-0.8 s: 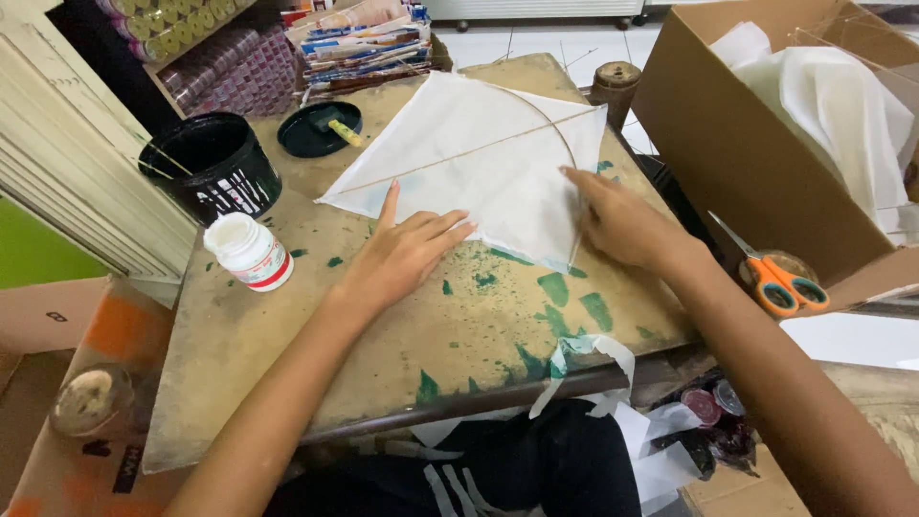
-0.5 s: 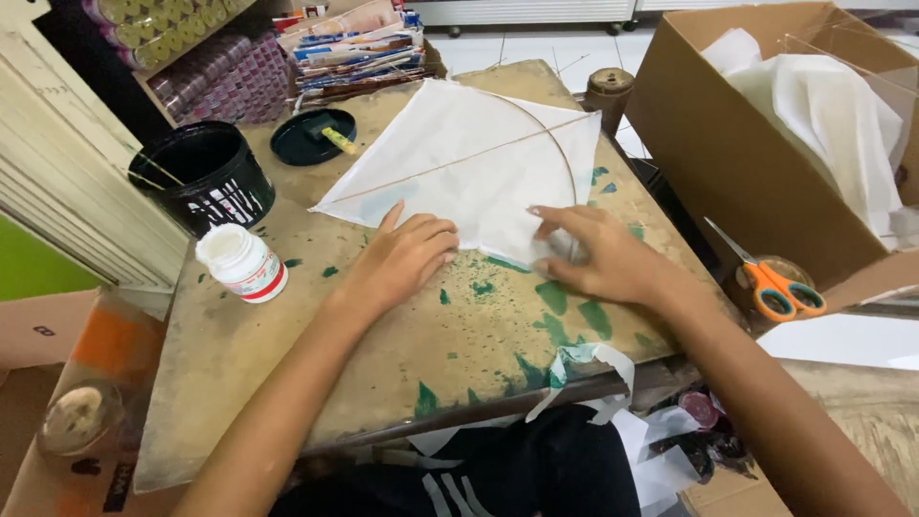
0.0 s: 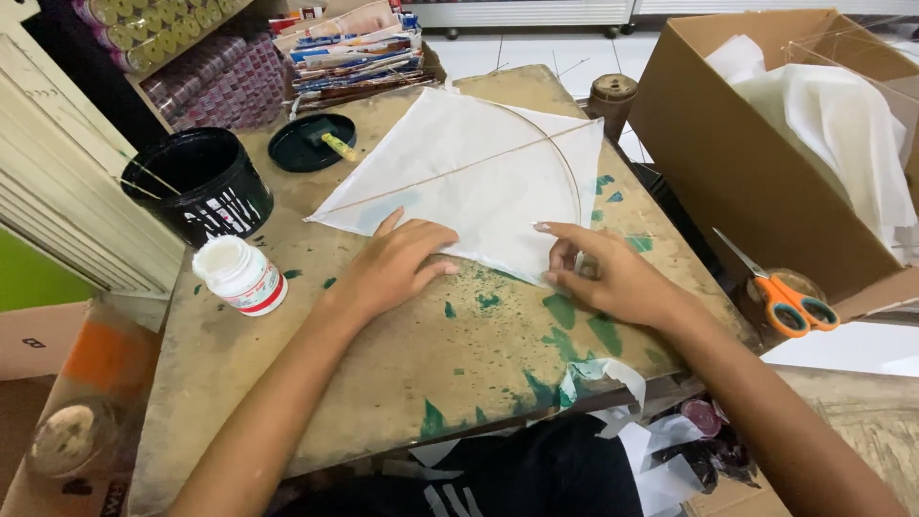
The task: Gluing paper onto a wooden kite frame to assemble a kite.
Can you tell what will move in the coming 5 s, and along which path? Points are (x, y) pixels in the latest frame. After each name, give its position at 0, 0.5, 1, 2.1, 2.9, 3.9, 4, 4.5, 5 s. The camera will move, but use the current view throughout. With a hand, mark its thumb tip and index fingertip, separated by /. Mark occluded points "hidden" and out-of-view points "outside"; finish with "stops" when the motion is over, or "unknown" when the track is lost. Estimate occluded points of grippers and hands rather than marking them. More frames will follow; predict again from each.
white paper kite with wooden frame: (475, 180) (472, 175) (468, 170) (476, 164) (479, 163) stops
left hand: (451, 266)/(454, 249) (453, 258)/(462, 236) (459, 255)/(465, 236) (502, 246)/(503, 235) (490, 238)/(501, 234) (547, 248)/(549, 233) (544, 244)/(549, 233) (544, 239)/(551, 226) (552, 239)/(557, 223)
right hand: (550, 282)/(535, 232) (571, 259)/(555, 215) (568, 269)/(542, 239) (595, 258)/(571, 212) (592, 257)/(579, 211) (607, 241)/(596, 199) (601, 247)/(596, 195) (599, 245)/(594, 204) (595, 249)/(589, 205)

